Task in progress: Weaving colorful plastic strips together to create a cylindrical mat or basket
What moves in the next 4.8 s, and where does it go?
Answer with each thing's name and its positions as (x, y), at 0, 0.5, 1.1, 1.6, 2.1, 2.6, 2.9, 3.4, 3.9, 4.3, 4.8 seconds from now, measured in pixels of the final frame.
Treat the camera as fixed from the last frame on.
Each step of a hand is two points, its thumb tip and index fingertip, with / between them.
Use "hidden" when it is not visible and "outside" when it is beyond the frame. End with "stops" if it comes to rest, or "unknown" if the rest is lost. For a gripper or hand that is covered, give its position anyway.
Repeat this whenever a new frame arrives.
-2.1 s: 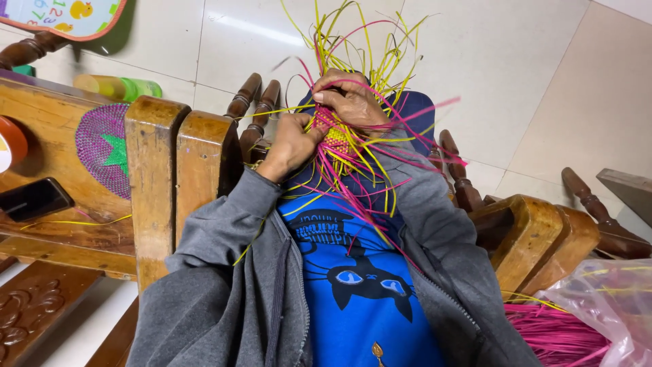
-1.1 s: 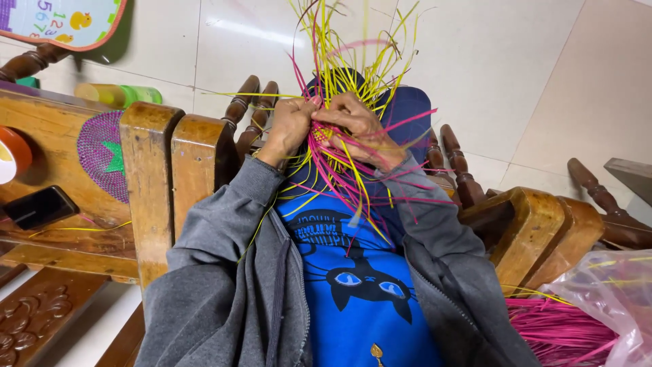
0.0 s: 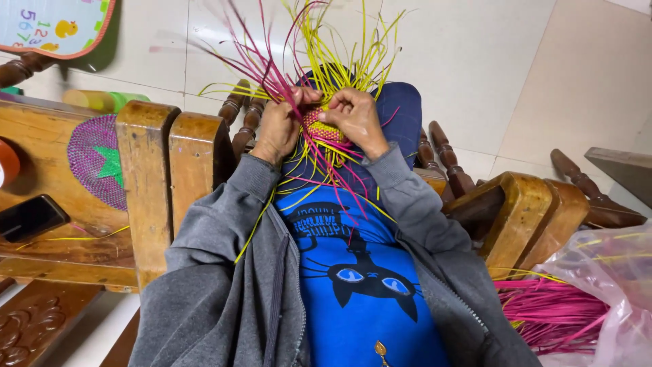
pink and yellow woven basket: (324, 126) (317, 130) (314, 126) (316, 134) (310, 134) (319, 132) (316, 131) (314, 131) stops
left hand: (299, 89)/(310, 99) (299, 85)/(311, 94) (320, 95)/(326, 100) (319, 92)/(326, 97) (308, 97)/(327, 96) (305, 100)/(307, 98) (300, 114)/(298, 112) (297, 111)/(295, 109) (286, 120)/(285, 118) (279, 121)/(282, 119) (281, 122)/(282, 121)
right hand: (320, 117)/(328, 108) (313, 120)/(324, 116) (313, 127)/(324, 125) (325, 129)/(328, 126) (302, 124)/(306, 127) (333, 117)/(322, 105) (327, 127)/(323, 109) (323, 123)/(323, 108) (318, 128)/(323, 113) stops

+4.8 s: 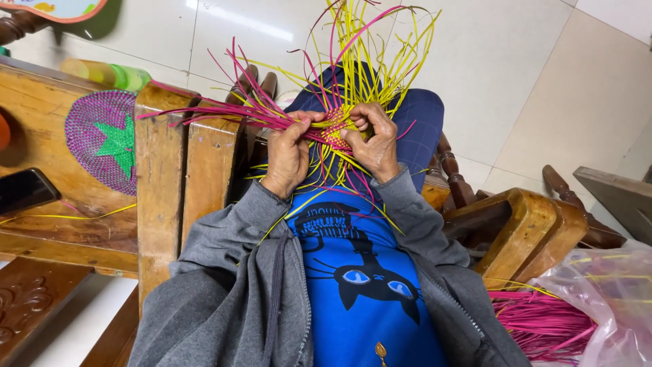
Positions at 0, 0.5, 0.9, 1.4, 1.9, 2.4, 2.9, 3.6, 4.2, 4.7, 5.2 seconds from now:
left hand: (307, 119)/(308, 118) (312, 121)/(312, 119) (312, 120)/(312, 119) (312, 121)/(311, 119) (312, 120)/(311, 118) (312, 119)/(311, 117) (312, 120)/(311, 118) (312, 120)/(311, 118) (312, 120)/(310, 117) (311, 119)/(309, 115) (381, 176)/(392, 170)
right hand: (343, 128)/(351, 115) (324, 137)/(350, 116) (337, 132)/(353, 116) (350, 128)/(358, 114) (344, 125)/(356, 113) (332, 129)/(352, 115) (331, 132)/(351, 115) (349, 124)/(353, 116) (336, 126)/(350, 114) (340, 129)/(351, 115) (347, 129)/(350, 122)

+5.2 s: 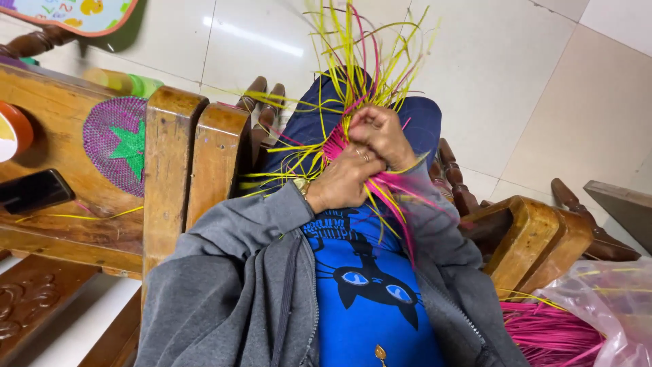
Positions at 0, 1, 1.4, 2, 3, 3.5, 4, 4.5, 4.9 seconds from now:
pink and yellow woven basket: (342, 143) (337, 128) (339, 126) (337, 118) (345, 139) (345, 145) (343, 145) (349, 129) (349, 128)
left hand: (378, 178)/(388, 172) (320, 112)/(319, 115) (323, 110)/(321, 120) (325, 106)/(321, 112) (325, 135)/(328, 133) (324, 138)/(325, 141) (320, 140)/(321, 145) (344, 119)/(336, 124) (344, 111)/(340, 117)
right hand: (346, 133)/(349, 126) (340, 167)/(340, 136) (335, 167)/(337, 143) (356, 145)/(356, 138) (336, 125)/(335, 118) (328, 133)/(325, 133) (327, 133)/(325, 132) (342, 136)/(342, 138) (340, 135)/(341, 137)

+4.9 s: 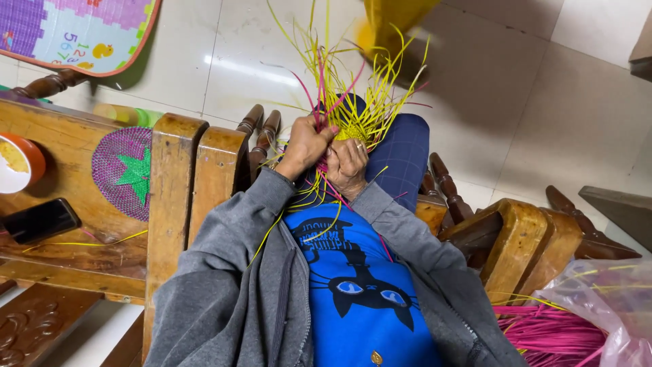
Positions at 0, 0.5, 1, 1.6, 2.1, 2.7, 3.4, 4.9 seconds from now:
single pink plastic strip: hidden hidden hidden hidden (504, 352) (497, 314) (514, 328) (576, 326)
left hand: (335, 128)/(331, 133) (311, 32)/(306, 38) (311, 28)/outside (295, 59)/(260, 48) (408, 149)/(395, 124) (319, 130)/(318, 121) (350, 145)/(348, 141) (421, 214)/(428, 208)
right hand: (330, 148)/(331, 149) (331, 146)/(332, 143) (345, 149)/(347, 150) (483, 222)/(486, 228) (557, 305)/(545, 304) (529, 283)/(538, 284) (564, 324)/(568, 322) (507, 279)/(507, 284)

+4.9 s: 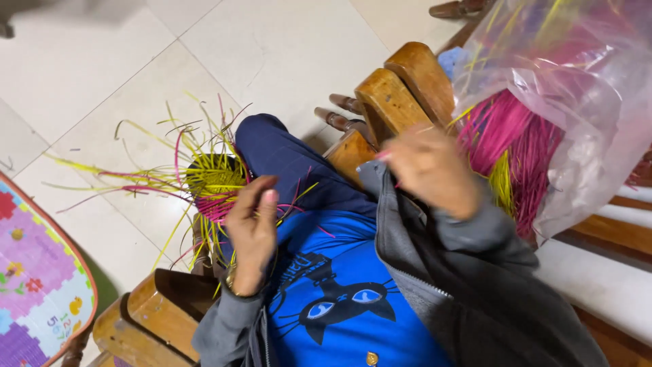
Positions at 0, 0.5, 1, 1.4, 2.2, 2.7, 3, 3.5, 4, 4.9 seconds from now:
single pink plastic strip: (453, 124) (353, 159) (267, 158) outside (239, 168) (259, 158) (239, 182) (206, 135) outside (193, 187)
left hand: (270, 192)/(272, 181) (256, 189)/(261, 156) (234, 212)/(247, 214) (173, 242)/(183, 243) (216, 228)/(225, 225) (234, 228)/(242, 221) (212, 262)/(221, 257) (160, 278)/(167, 267) (185, 193)/(183, 188) (104, 246)/(137, 248)
right hand: (383, 151)/(389, 153) (254, 185)/(258, 183) (292, 112)/(290, 121) (384, 3)/(385, 19) (279, 98)/(271, 79) (235, 192)/(235, 194) (257, 111)/(261, 114) (278, 44)/(284, 48) (198, 168)/(195, 169) (242, 148)/(239, 146)

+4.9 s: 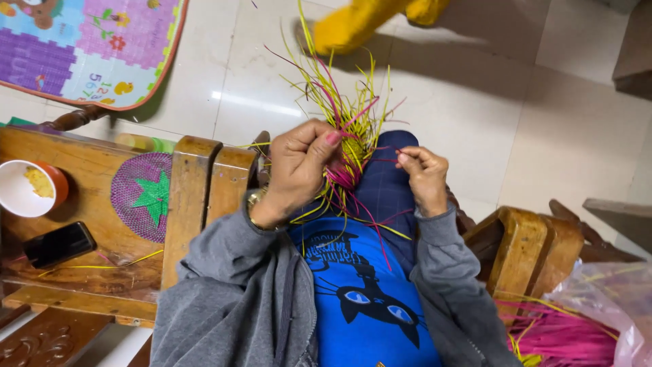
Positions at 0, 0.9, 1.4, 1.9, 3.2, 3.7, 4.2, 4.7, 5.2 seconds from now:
pink and yellow woven basket: (344, 163) (345, 159) (340, 163) (340, 167) (334, 163) (332, 163) stops
single pink plastic strip: (372, 148) (396, 124) (395, 136) (392, 134) (395, 167) (396, 172) (395, 169) (398, 176) (401, 184)
left hand: (334, 132)/(339, 154) (344, 137)/(337, 136) (335, 146)/(330, 147) (329, 144)/(325, 148) (323, 145)/(325, 149) (325, 148)/(322, 150) (331, 142)/(315, 143) (329, 140)/(318, 140) (331, 140)/(320, 140)
right hand: (401, 154)/(401, 151) (355, 154)/(351, 152) (342, 158)/(343, 151) (337, 161)/(335, 157) (334, 163)/(337, 165) (332, 164)/(332, 166) (325, 150)/(320, 143) (330, 152)/(327, 146) (330, 148)/(329, 146)

